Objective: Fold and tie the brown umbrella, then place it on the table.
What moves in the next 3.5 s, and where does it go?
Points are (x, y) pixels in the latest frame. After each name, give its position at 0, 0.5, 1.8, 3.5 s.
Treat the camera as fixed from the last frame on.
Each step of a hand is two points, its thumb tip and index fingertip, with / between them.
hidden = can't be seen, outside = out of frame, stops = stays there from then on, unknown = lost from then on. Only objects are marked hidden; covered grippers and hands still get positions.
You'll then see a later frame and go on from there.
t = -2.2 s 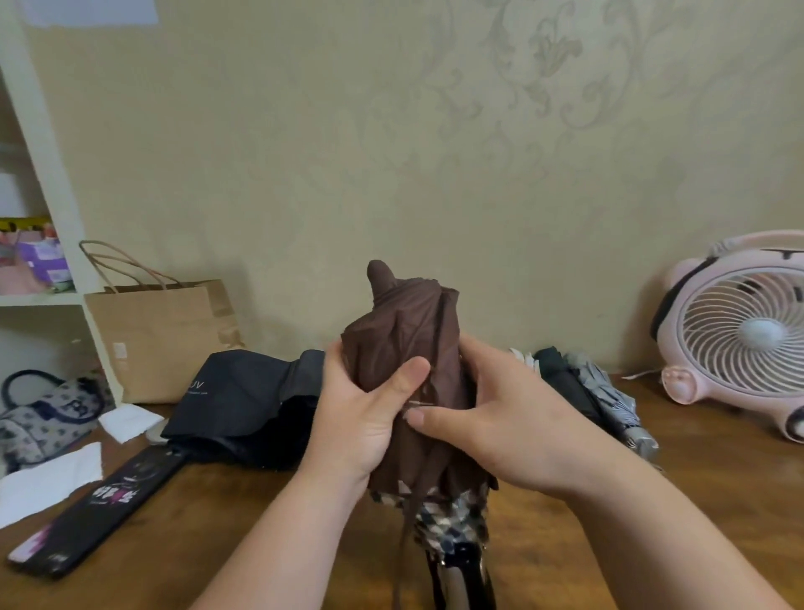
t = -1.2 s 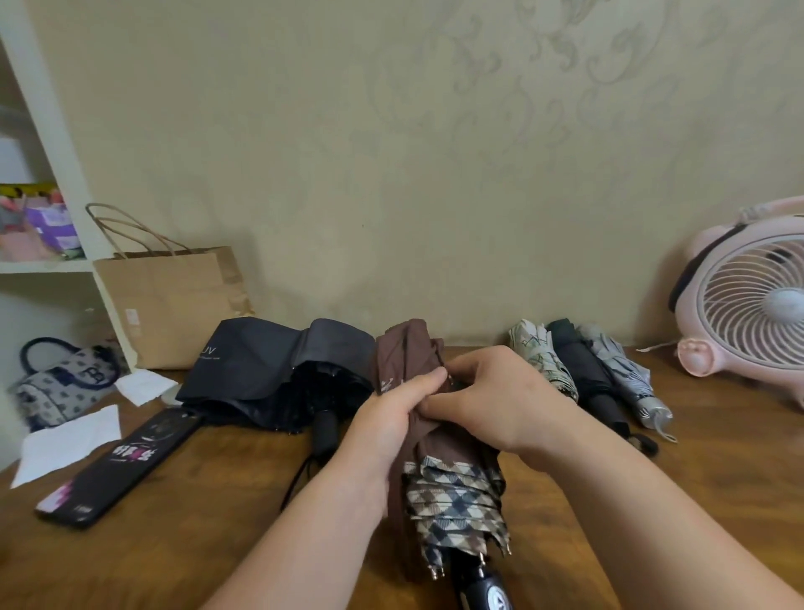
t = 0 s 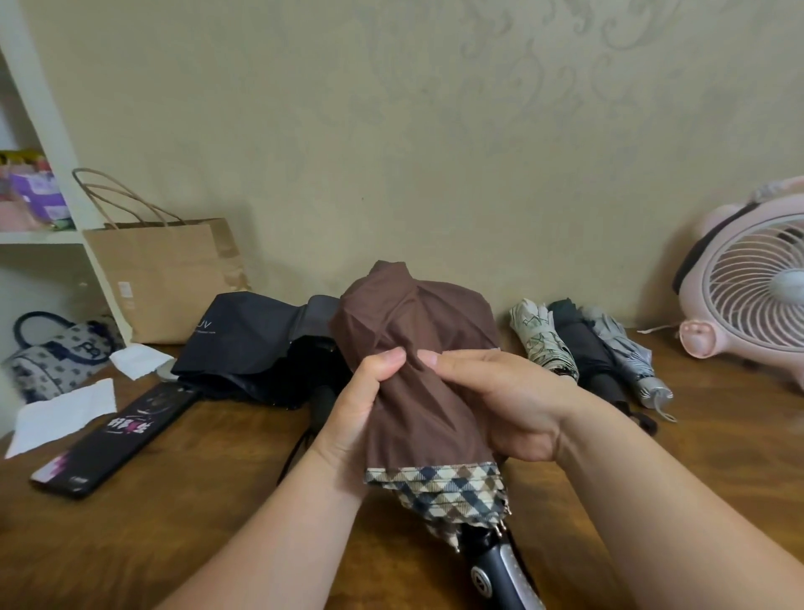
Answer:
brown umbrella with plaid trim: (425, 409) (434, 414) (380, 332) (497, 405)
left hand: (430, 354)/(456, 362) (410, 330)/(394, 335) (393, 319)/(390, 281) (444, 371)/(440, 334)
right hand: (418, 362)/(394, 383) (400, 395)/(398, 382) (392, 379)/(371, 274) (465, 306)/(425, 207)

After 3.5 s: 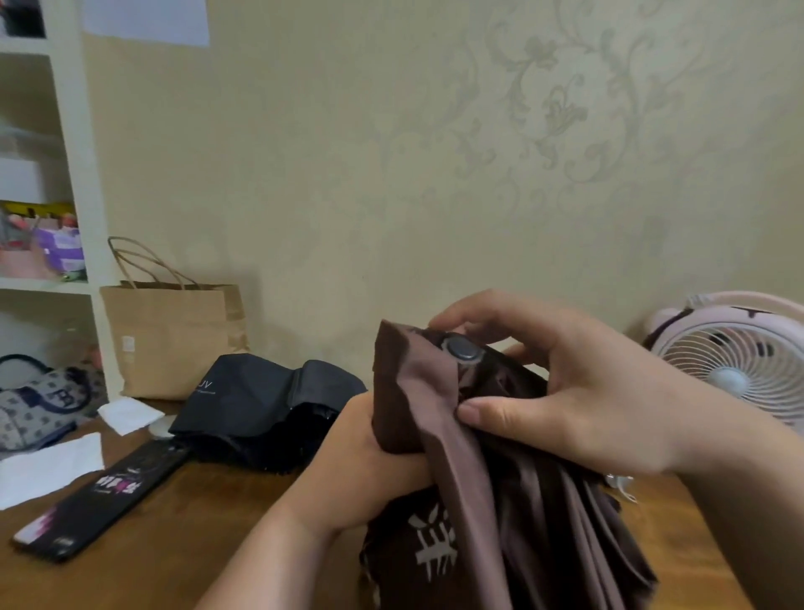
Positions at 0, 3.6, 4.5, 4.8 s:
brown umbrella with plaid trim: (484, 484) (499, 476) (508, 455) (524, 469)
left hand: (438, 449)/(438, 420) (325, 365)/(395, 393) (377, 322)/(384, 282) (468, 341)/(474, 362)
right hand: (462, 405)/(437, 330) (528, 414)/(493, 389) (523, 408)/(529, 274) (544, 414)/(522, 317)

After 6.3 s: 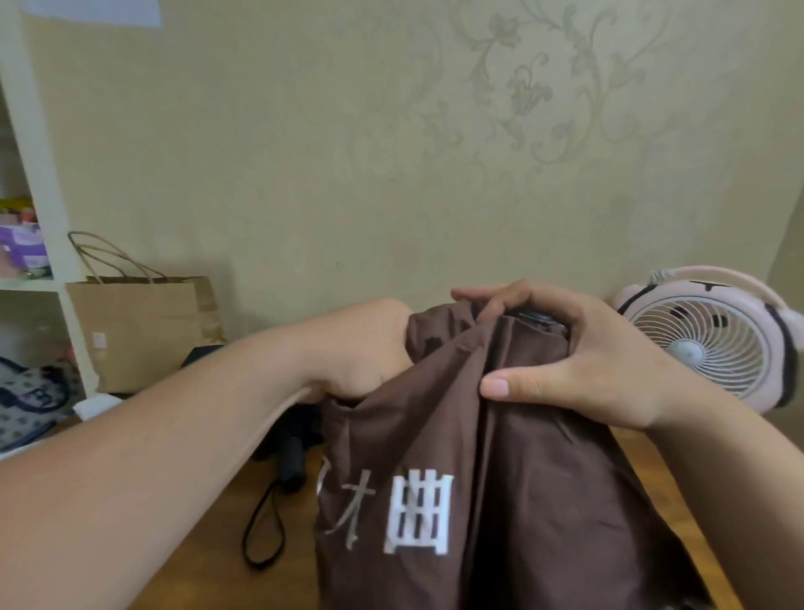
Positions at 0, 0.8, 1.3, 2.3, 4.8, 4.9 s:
brown umbrella with plaid trim: (484, 465) (490, 458) (491, 459) (453, 466) (534, 485) (520, 478)
left hand: (443, 378)/(433, 377) (349, 344)/(344, 324) (432, 445)/(415, 390) (333, 411)/(368, 359) (537, 421)/(422, 305) (503, 417)/(490, 379)
right hand: (490, 391)/(484, 332) (519, 377)/(498, 332) (481, 393)/(447, 250) (486, 388)/(455, 343) (486, 297)/(452, 364) (452, 293)/(428, 352)

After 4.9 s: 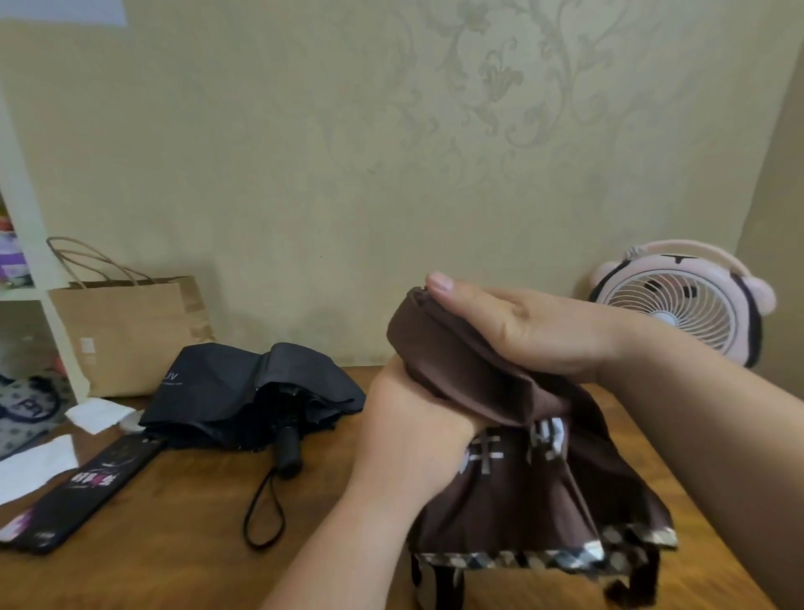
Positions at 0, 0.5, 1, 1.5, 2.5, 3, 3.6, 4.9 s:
brown umbrella with plaid trim: (496, 440) (468, 439) (463, 453) (428, 442) (419, 517) (381, 469) (408, 432) (439, 475)
left hand: (482, 389)/(468, 354) (452, 396)/(452, 362) (454, 449)/(451, 391) (438, 420)/(403, 373) (428, 498)/(368, 385) (385, 446)/(343, 378) (420, 401)/(404, 363) (409, 524)/(410, 515)
right hand: (420, 270)/(407, 331) (433, 391)/(442, 282) (476, 347)/(499, 369) (445, 313)/(465, 249) (422, 425)/(424, 404) (446, 419)/(443, 439) (402, 368)/(432, 330) (466, 478)/(461, 431)

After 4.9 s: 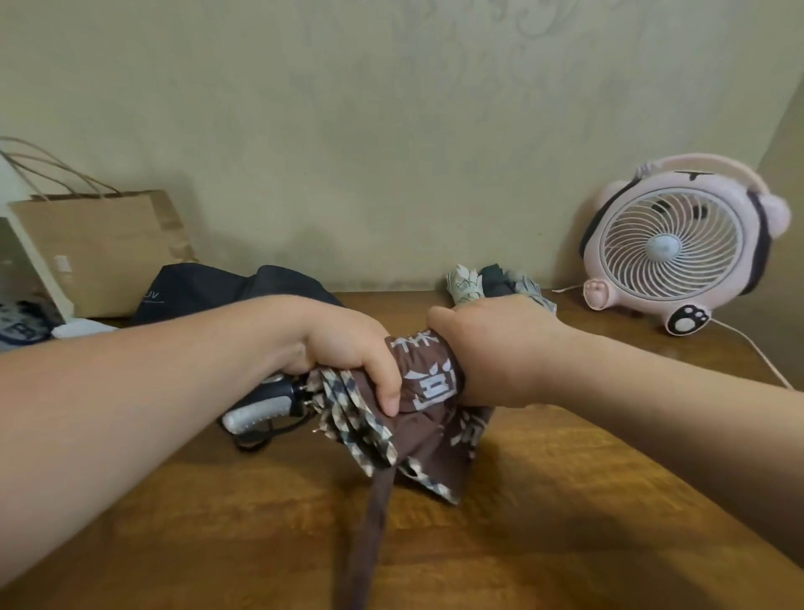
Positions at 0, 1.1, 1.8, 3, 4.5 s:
brown umbrella with plaid trim: (421, 384) (414, 404) (420, 417) (396, 397) (406, 405)
left hand: (388, 426)/(392, 421) (381, 449)/(428, 381) (400, 373)/(408, 373) (397, 375)/(438, 439) (343, 488)/(372, 460)
right hand: (449, 388)/(445, 343) (469, 414)/(468, 382) (470, 437)/(460, 395) (427, 314)/(437, 320) (447, 404)/(465, 371)

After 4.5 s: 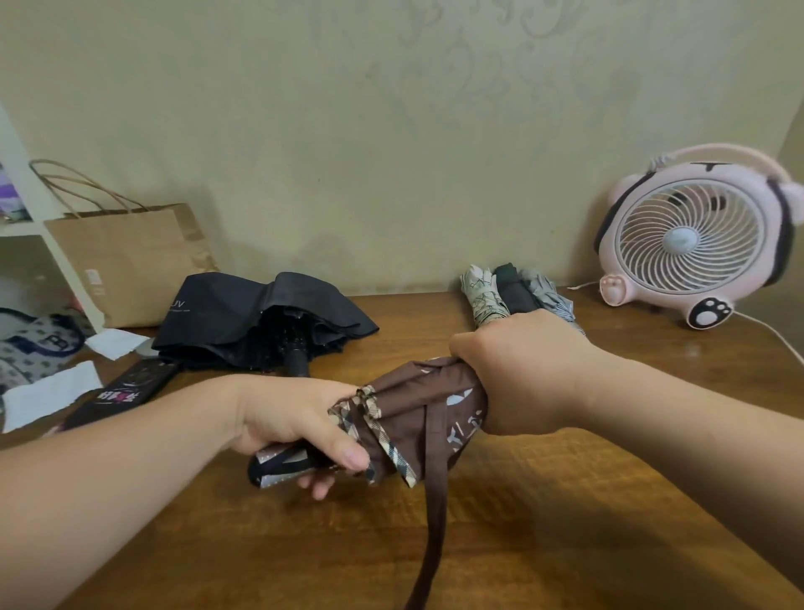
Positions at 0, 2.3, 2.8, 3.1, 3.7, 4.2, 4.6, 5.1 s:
brown umbrella with plaid trim: (427, 402) (447, 408) (452, 384) (452, 374) (435, 380) (449, 404) (449, 414) (444, 404)
left hand: (370, 484)/(396, 457) (417, 449)/(379, 380) (451, 392)/(426, 345) (440, 344)/(426, 258) (437, 436)/(439, 405) (411, 396)/(405, 379) (419, 432)/(390, 406) (404, 423)/(402, 398)
right hand: (468, 401)/(484, 369) (469, 450)/(441, 389) (483, 395)/(466, 373) (485, 393)/(438, 334) (457, 366)/(447, 344) (488, 423)/(481, 408) (489, 438)/(471, 414) (487, 420)/(475, 403)

